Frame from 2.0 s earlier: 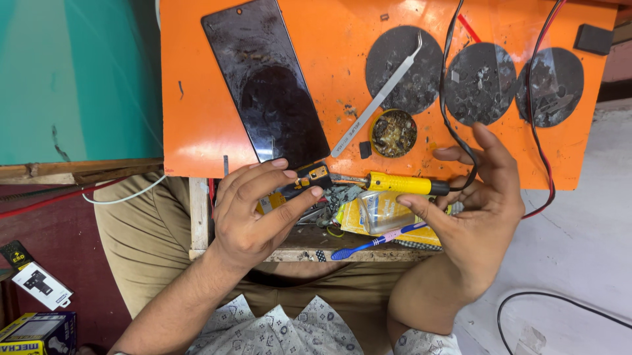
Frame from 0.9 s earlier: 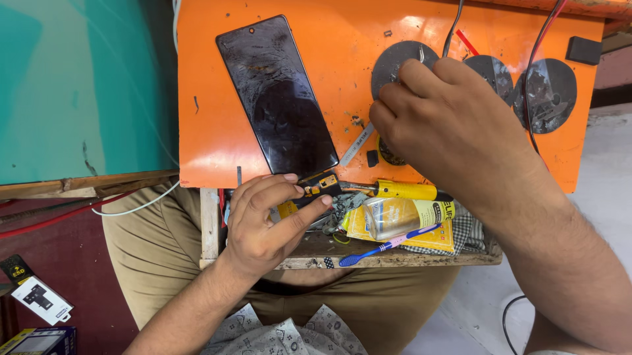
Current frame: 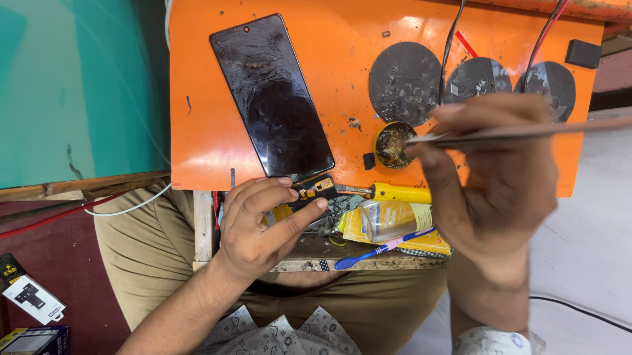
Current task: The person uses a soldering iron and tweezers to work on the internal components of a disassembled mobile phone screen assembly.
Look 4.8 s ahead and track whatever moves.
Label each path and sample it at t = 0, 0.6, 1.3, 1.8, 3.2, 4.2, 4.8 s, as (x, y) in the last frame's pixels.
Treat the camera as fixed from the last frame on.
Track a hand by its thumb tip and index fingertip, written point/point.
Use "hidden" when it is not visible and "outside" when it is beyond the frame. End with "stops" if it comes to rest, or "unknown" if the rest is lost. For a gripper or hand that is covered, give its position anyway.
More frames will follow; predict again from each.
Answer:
curved metal tweezers: (518, 132) (405, 208) (401, 238) (404, 226) stops
left hand: (312, 210)/(321, 205) (308, 214)/(317, 207) (314, 213)/(310, 212) (309, 218)/(313, 211) (306, 218)/(313, 212) stops
right hand: (420, 128)/(452, 124) (381, 199)/(409, 187) (358, 217)/(389, 215) (364, 204)/(395, 202) (361, 208)/(391, 203) (365, 205)/(394, 204) (366, 206)/(396, 204)

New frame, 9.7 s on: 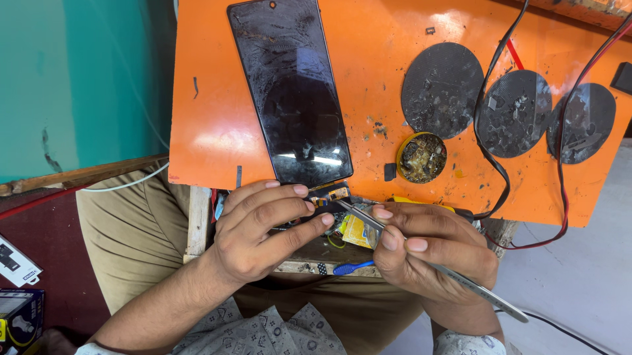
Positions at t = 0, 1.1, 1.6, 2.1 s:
curved metal tweezers: (430, 261) (445, 261) (437, 256) (415, 246)
right hand: (386, 226)/(426, 235) (438, 253)/(485, 265) (434, 275)/(458, 255) (426, 267)/(419, 239)

